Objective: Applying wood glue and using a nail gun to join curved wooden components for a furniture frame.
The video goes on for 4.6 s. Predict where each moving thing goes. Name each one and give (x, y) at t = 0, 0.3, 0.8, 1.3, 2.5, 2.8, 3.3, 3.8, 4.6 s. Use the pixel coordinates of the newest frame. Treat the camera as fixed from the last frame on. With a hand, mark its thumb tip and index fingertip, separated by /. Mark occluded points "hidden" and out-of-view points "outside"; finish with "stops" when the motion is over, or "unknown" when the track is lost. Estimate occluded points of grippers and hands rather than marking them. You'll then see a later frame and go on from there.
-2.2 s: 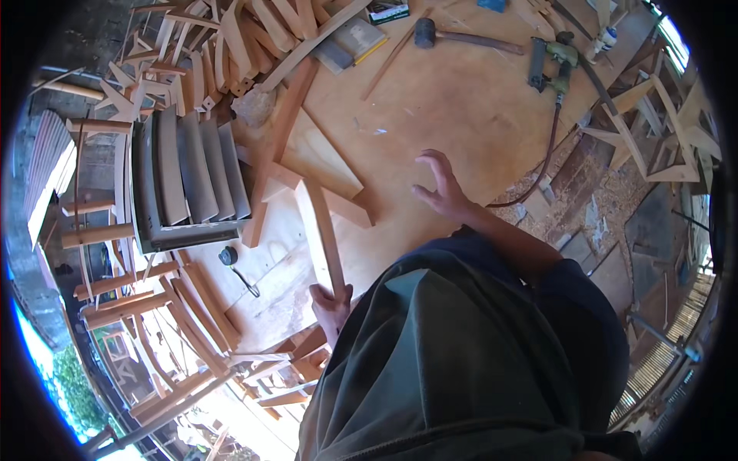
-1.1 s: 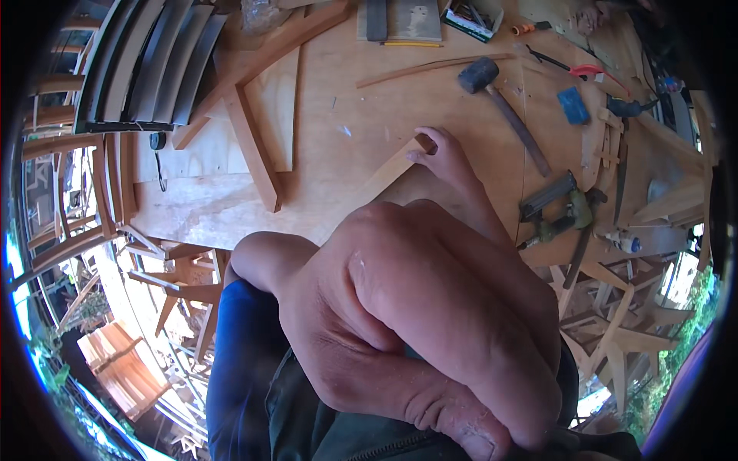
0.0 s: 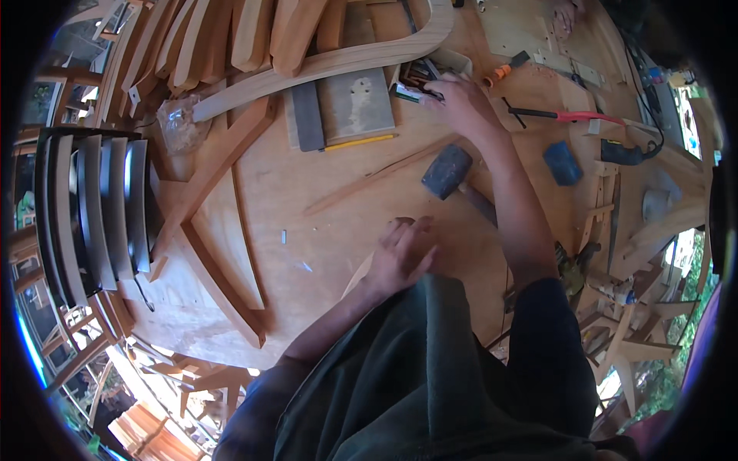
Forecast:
curved wooden bar: (360, 277) (360, 277) (360, 277) (360, 277) (360, 277) (360, 277) (354, 300) (365, 269) (337, 325)
small cardboard box: (429, 78) (440, 95) (433, 116) (427, 123) stops
short wooden dowel: hidden hidden hidden hidden hidden hidden hidden (470, 173) (427, 249)
short wooden dowel: hidden hidden hidden hidden hidden hidden hidden (458, 195) (440, 228)
left hand: (430, 250)/(428, 220) (425, 252)/(426, 227) (424, 253)/(426, 235) (425, 255)/(426, 244) (430, 252)/(429, 243) (425, 249)/(424, 245) (349, 290)/(341, 275) (376, 272)/(362, 246) (388, 267)/(378, 221)
right hand: (431, 97)/(433, 85) (459, 130)/(450, 121) (459, 127)/(449, 115) (439, 117)/(440, 113) (437, 124)/(436, 124) (433, 114)/(430, 112) (419, 101)/(423, 102) (458, 179)/(459, 183) (420, 251)/(418, 243)

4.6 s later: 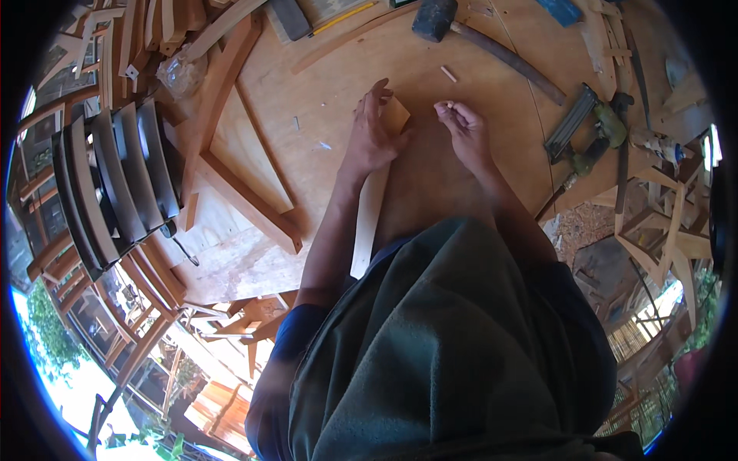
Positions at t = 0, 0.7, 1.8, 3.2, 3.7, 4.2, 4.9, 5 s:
curved wooden bar: (370, 207) (371, 211) (370, 209) (373, 195) (382, 183) (394, 168) (388, 182) (390, 178)
short wooden dowel: (446, 106) (404, 100) (399, 94) (409, 105) (410, 103) hidden hidden hidden
yellow pencil: (343, 17) (343, 17) (343, 17) (343, 17) (343, 17) (343, 17) (378, 34) (431, 27)
left hand: (408, 128)/(383, 81) (410, 123)/(395, 78) (407, 125)/(371, 68) (410, 120)/(403, 80) (411, 125)/(410, 90) (414, 132)/(425, 104) (415, 133)/(403, 73) (418, 131)/(405, 71)
right hand: (440, 109)/(436, 102) (413, 107)/(406, 97) (404, 98)/(399, 84) (408, 95)/(403, 97) (413, 111)/(408, 88) (384, 38)/(368, 26) (372, 15)/(373, 5) (429, 24)/(423, 23)

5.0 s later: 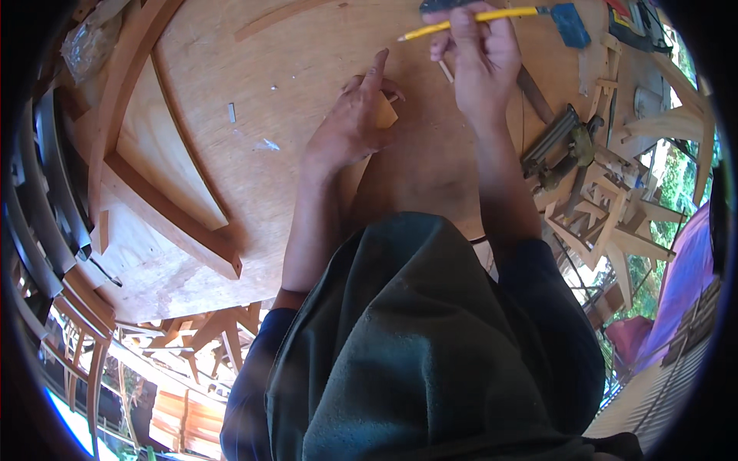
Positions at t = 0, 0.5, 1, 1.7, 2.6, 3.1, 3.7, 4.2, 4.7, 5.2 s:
curved wooden bar: (352, 187) (346, 190) (348, 189) (348, 189) (347, 190) (333, 234) (335, 200) stops
yellow pencil: (470, 21) (442, 137) (437, 156) (429, 154) (446, 146) (465, 142) (449, 168) (459, 137) (454, 129) (454, 128)
left hand: (389, 130)/(385, 55) (389, 134)/(390, 53) (380, 123)/(373, 47) (377, 126)/(375, 53) (387, 127)/(388, 49) (369, 138)/(338, 80) (393, 140)/(363, 68) (387, 148)/(368, 60) (387, 148)/(373, 70) unknown
right hand: (463, 14)/(449, 8) (397, 123)/(415, 115) (383, 119)/(406, 122) (381, 121)/(405, 125) (402, 109)/(422, 109) (434, 95)/(423, 85) (428, 128)/(412, 106) (408, 115)/(416, 108) (399, 117)/(409, 113) (399, 120)/(408, 115)

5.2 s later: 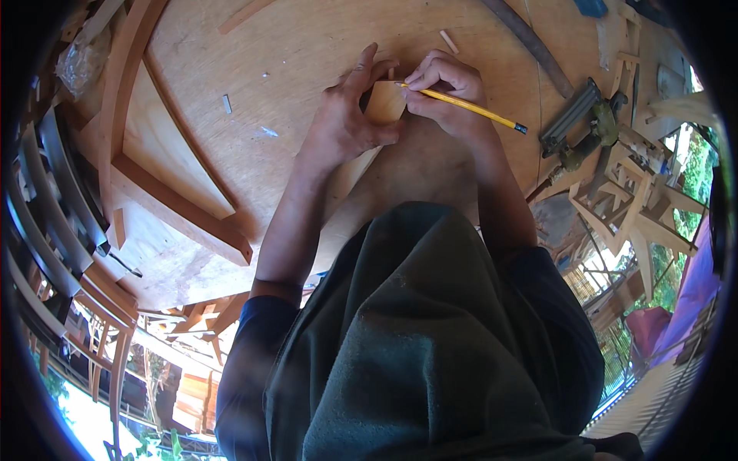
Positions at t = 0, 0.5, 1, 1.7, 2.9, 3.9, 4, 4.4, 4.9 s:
curved wooden bar: (346, 182) (347, 182) (346, 180) (334, 179) (306, 237) (341, 218) (343, 215) (347, 214) (340, 212)
short wooden dowel: (391, 73) (391, 74) (391, 72) hidden (463, 128) (423, 126) (422, 126) (422, 128) (433, 128)
yellow pencil: (464, 105) (463, 104) (463, 103) (389, 35) (504, 118) (444, 108) (442, 107) (447, 111) (484, 163)
right hand: (405, 97)/(414, 92) (404, 97)/(414, 92) (405, 96)/(415, 90) (376, 59)/(389, 56) (477, 131)/(470, 121) (437, 128)/(436, 124) (437, 127)/(436, 123) (434, 124)/(438, 114) (469, 147)/(463, 147)

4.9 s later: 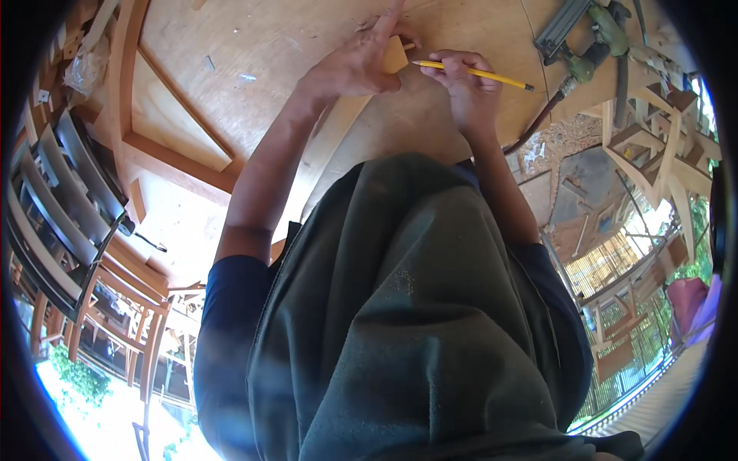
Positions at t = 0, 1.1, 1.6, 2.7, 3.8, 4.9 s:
curved wooden bar: (329, 144) (328, 146) (331, 143) (330, 145) (339, 124) (349, 128)
short wooden dowel: (409, 46) (410, 48) (409, 49) (409, 48) (397, 25) (400, 32)
yellow pencil: (474, 73) (451, 93) (451, 95) (494, 72) (509, 64) (464, 58)
left hand: (392, 77)/outside (397, 80)/(415, 2) (399, 82)/(407, 2) (391, 83)/(397, 9) (403, 85)/(386, 5) (401, 85)/(396, 8)
right hand: (452, 58)/(447, 60) (404, 67)/(419, 67) (405, 66)/(419, 68) (467, 49)/(455, 47) (480, 36)/(468, 36) (414, 48)/(425, 44)

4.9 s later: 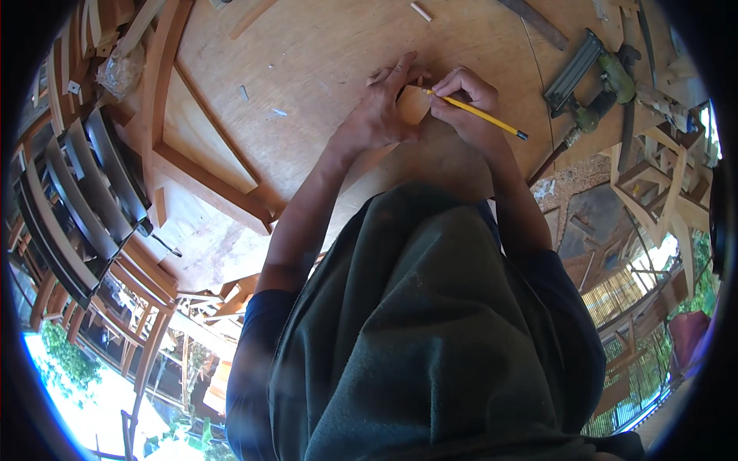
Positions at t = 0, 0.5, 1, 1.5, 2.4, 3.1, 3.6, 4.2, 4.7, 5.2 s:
curved wooden bar: (367, 168) (365, 169) (365, 167) (363, 162) (353, 138) (357, 116) (351, 119) (348, 145) (367, 178) (339, 179)
yellow pencil: (475, 112) (475, 113) (475, 110) (476, 51) stops
left hand: (417, 131)/(418, 57) (417, 130)/(418, 58) (417, 131)/(419, 61) (416, 132)/(407, 53) (354, 164)/(314, 132) (348, 220)/(315, 212) (318, 234)/(294, 232) (340, 185)/(309, 170) (359, 208)/(328, 188) (345, 208)/(315, 190)
right hand: (431, 98)/(441, 96) (431, 99)/(442, 97) (430, 100)/(442, 97) (463, 52)/(468, 68) (412, 69)/(427, 43) (418, 56)/(436, 28) (421, 62)/(446, 35) (419, 59)/(431, 53) (432, 94)/(430, 83) (383, 105)/(376, 73)

